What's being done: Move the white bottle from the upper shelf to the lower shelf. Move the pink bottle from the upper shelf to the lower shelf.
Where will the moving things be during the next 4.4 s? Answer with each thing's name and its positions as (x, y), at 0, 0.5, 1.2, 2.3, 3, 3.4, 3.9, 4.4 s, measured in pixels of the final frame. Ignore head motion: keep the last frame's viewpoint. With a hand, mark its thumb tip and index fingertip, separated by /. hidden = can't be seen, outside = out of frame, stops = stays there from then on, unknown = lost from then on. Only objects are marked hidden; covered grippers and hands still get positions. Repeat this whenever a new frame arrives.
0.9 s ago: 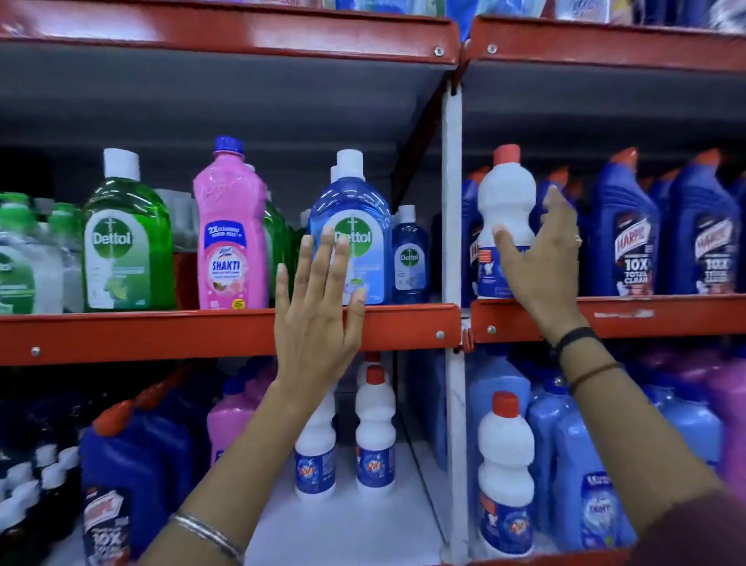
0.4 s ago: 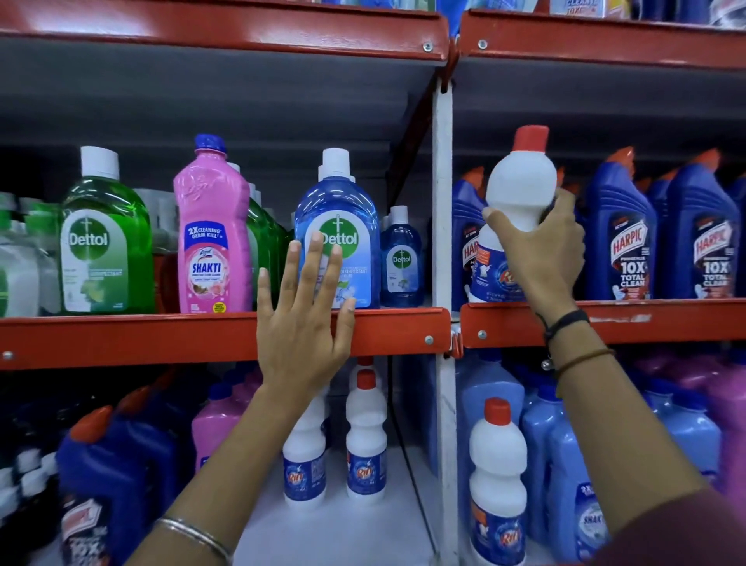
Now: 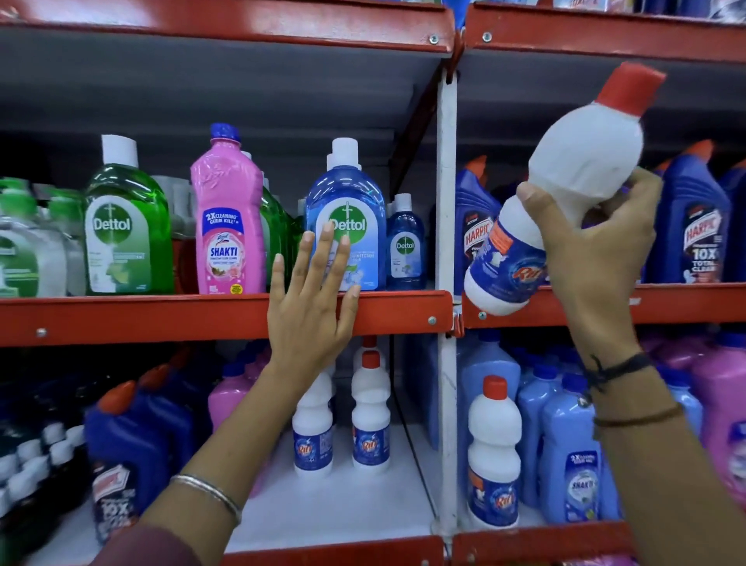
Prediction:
white bottle with red cap: (565, 193) (409, 405) (374, 443) stops
white bottle with red cap: (494, 454) (494, 454) (494, 454) (502, 447) (305, 441) (300, 450) stops
left hand: (351, 282)/(340, 235) (334, 288)/(329, 245) (336, 288)/(331, 247) (323, 293)/(324, 251) (216, 308)/(211, 266) (218, 308)/(212, 266) (187, 305)/(174, 257) (161, 291)/(151, 248)
right hand: (527, 180)/(597, 168) (386, 399)/(434, 365) (352, 441)/(390, 414) (472, 450)/(528, 421) (278, 440)/(328, 408) (271, 448)/(321, 420) (275, 401)/(313, 377) (208, 239)/(250, 224)

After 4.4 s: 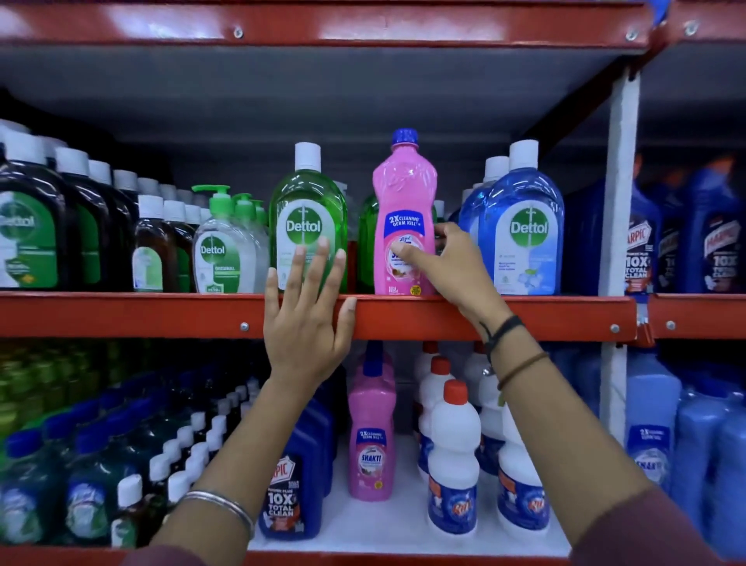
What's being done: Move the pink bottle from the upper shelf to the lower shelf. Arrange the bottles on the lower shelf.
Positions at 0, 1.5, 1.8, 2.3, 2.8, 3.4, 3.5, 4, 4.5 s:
pink Shakti bottle with blue cap: (404, 216) (374, 456) stops
left hand: (349, 292)/(335, 251) (334, 311)/(327, 269) (334, 310)/(327, 270) (340, 329)/(334, 288) (501, 472)/(509, 441) (501, 464)/(513, 446) (501, 465)/(512, 447) (454, 484)/(450, 454) (413, 469)/(426, 446)
right hand: (395, 243)/(420, 228) (367, 483)/(387, 451) (364, 487)/(384, 450) (375, 502)/(396, 458) (595, 484)/(565, 456) (574, 473)/(543, 471) (577, 475)/(543, 471) (543, 512)/(514, 475) (510, 483)/(481, 465)

